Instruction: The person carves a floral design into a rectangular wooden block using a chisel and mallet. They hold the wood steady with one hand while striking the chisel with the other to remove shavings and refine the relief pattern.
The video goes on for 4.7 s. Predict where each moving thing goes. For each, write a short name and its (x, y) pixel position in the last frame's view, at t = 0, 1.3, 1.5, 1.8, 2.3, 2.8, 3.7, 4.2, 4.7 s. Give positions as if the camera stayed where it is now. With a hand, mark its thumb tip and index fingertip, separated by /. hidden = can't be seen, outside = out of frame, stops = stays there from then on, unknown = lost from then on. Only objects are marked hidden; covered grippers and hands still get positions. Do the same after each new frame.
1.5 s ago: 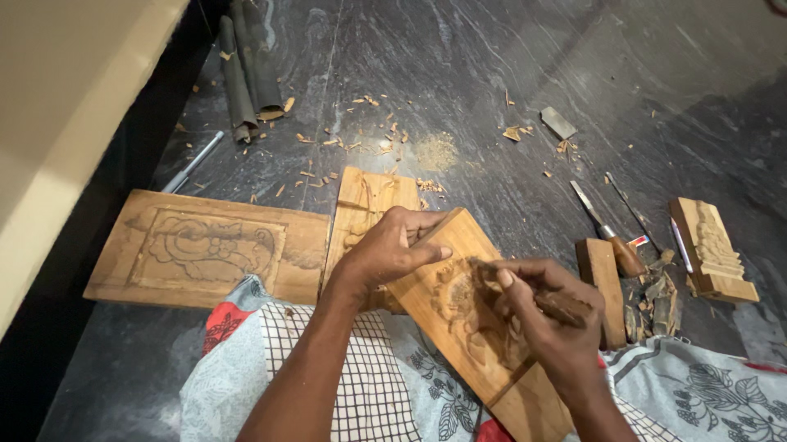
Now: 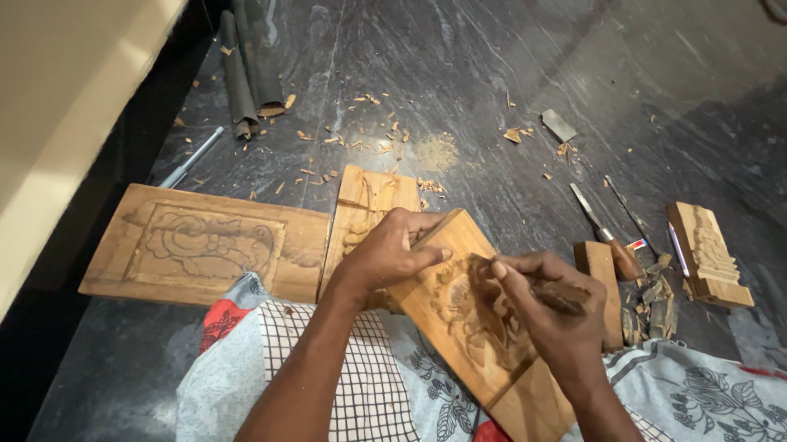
small chisel with dark wooden handle: (536, 290) (551, 281) (538, 275) (525, 273) (514, 291) (553, 269) (532, 270) (529, 263) (557, 266)
left hand: (447, 256)/(457, 224) (446, 254)/(456, 222) (446, 254)/(454, 219) (446, 255)/(456, 221) (446, 252)/(454, 221) (446, 256)/(456, 220) (446, 250)/(455, 213) (447, 253)/(455, 216) (447, 226)/(451, 213)
right hand: (502, 270)/(499, 264) (513, 271)/(513, 259) (500, 269)/(499, 258) (486, 267)/(485, 257) (482, 275)/(486, 261) (514, 263)/(513, 255) (502, 257)/(503, 248) (513, 262)/(487, 251) (516, 252)/(512, 236)

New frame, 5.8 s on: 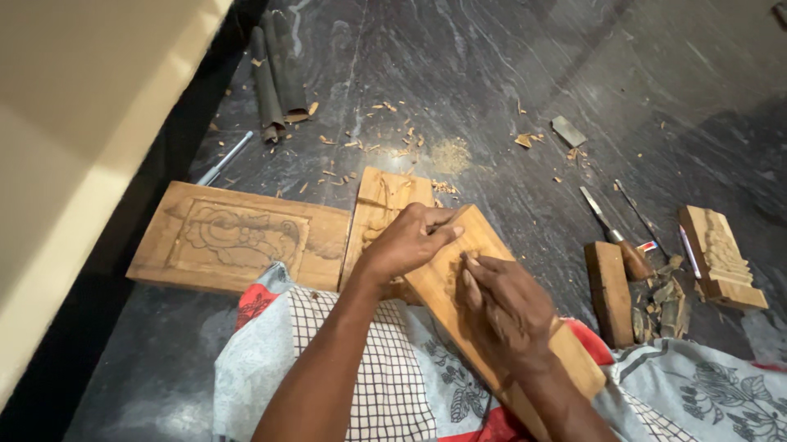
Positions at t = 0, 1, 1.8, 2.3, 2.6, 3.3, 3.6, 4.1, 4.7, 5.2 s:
small chisel with dark wooden handle: (494, 298) (514, 279) (541, 263) (532, 260) (519, 266) (508, 270) (480, 288) (528, 275) (512, 275) (484, 304)
right hand: (467, 278)/(470, 272) (484, 269)/(483, 264) (521, 241)/(503, 241) (500, 255)/(494, 253) (486, 259)/(481, 252) (474, 273)/(491, 273) (460, 298)/(465, 280) (493, 273)/(498, 265) (473, 273)/(480, 265) (457, 292)/(488, 306)

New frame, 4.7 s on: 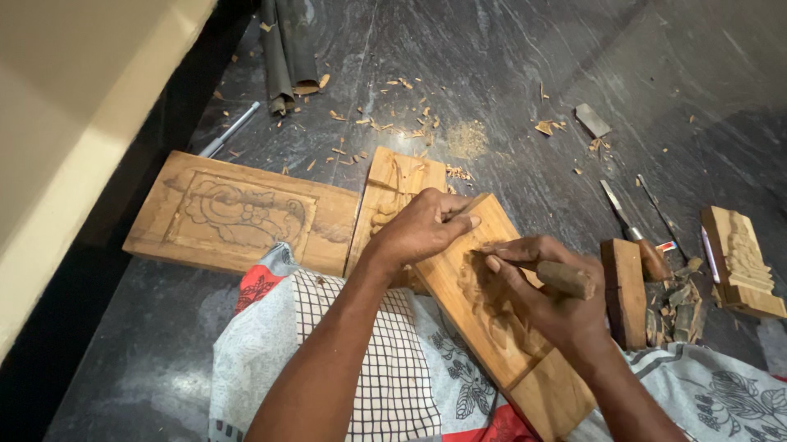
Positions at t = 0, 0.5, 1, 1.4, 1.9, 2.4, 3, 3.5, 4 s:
small chisel with dark wooden handle: (536, 268) (506, 297) (542, 270) (530, 264) (502, 294) (534, 260) (511, 272) (529, 268) (538, 263)
right hand: (494, 263)/(502, 255) (476, 282)/(511, 300) (499, 258)/(506, 253) (492, 265)/(496, 256) (490, 285)/(491, 279) (497, 261)/(497, 248) (483, 279)/(491, 263) (497, 255)/(501, 252) (501, 258)/(504, 246)

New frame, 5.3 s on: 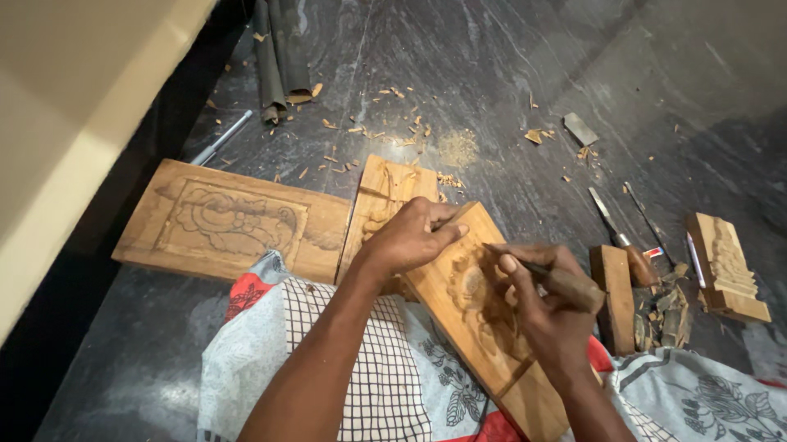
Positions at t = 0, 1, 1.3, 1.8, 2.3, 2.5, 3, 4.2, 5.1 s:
wooden block with carved floral relief: (498, 319) (500, 321) (500, 321) (499, 320) (501, 320) (503, 320) (515, 315) (515, 315) (502, 322)
small chisel with dark wooden handle: (545, 275) (532, 270) (510, 275) (569, 252) (531, 281) (522, 285) (522, 255) (524, 271) (571, 269)
left hand: (464, 228)/(469, 221) (466, 226)/(468, 219) (465, 228)/(464, 225) (464, 229)/(466, 225) (466, 227)/(461, 229) (467, 227)/(457, 231) (467, 227)/(450, 238) (468, 227)/(452, 235) (464, 225)/(460, 222)
right hand: (509, 261)/(506, 256) (494, 265)/(491, 258) (480, 263)/(487, 261) (535, 231)/(542, 228) (505, 268)/(502, 258) (501, 271)/(498, 259) (499, 255)/(497, 255) (499, 265)/(490, 252) (543, 247)/(536, 248)

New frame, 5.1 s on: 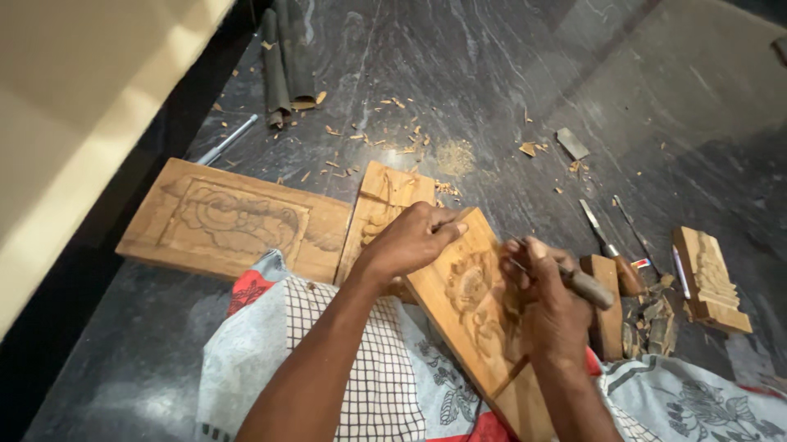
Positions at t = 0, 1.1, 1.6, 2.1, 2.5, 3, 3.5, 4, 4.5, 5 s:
small chisel with dark wooden handle: (563, 273) (504, 286) (495, 282) (536, 306) (517, 286) (508, 279) (508, 245) (536, 276) (520, 279) (507, 278)
left hand: (462, 228)/(458, 226) (468, 225)/(465, 227) (467, 224)/(464, 221) (454, 226)/(437, 245) stops
right hand: (537, 251)/(530, 252) (470, 269)/(484, 284) (467, 279)/(469, 266) (499, 285)/(494, 281) (480, 273)/(483, 264) (476, 266)/(478, 266) (473, 244)/(473, 251) (511, 267)/(501, 269) (491, 269)/(487, 270) (473, 269)/(473, 278)

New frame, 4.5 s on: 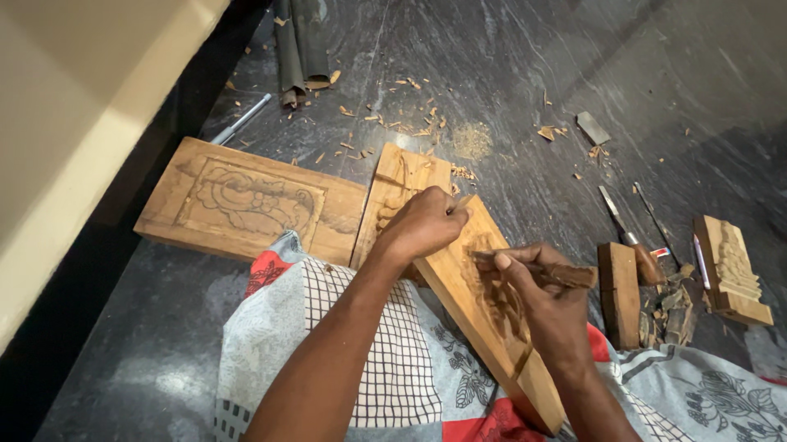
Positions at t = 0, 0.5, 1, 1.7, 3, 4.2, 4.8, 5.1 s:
small chisel with dark wooden handle: (535, 268) (521, 266) (531, 255) (521, 265) (521, 254) (547, 262) (533, 277) (525, 279)
left hand: (466, 211)/(445, 232) (467, 214)/(447, 232) (466, 213)/(458, 222) (465, 213)/(450, 227) (463, 214)/(446, 231) (466, 215)/(449, 230) (476, 214)/(470, 215) (472, 213)/(470, 211)
right hand: (505, 257)/(501, 258) (486, 257)/(486, 266) (504, 248)/(500, 253) (485, 251)/(485, 257) (493, 248)/(492, 258) (522, 253)/(518, 257) (499, 271)/(499, 266) (491, 268)/(493, 264)

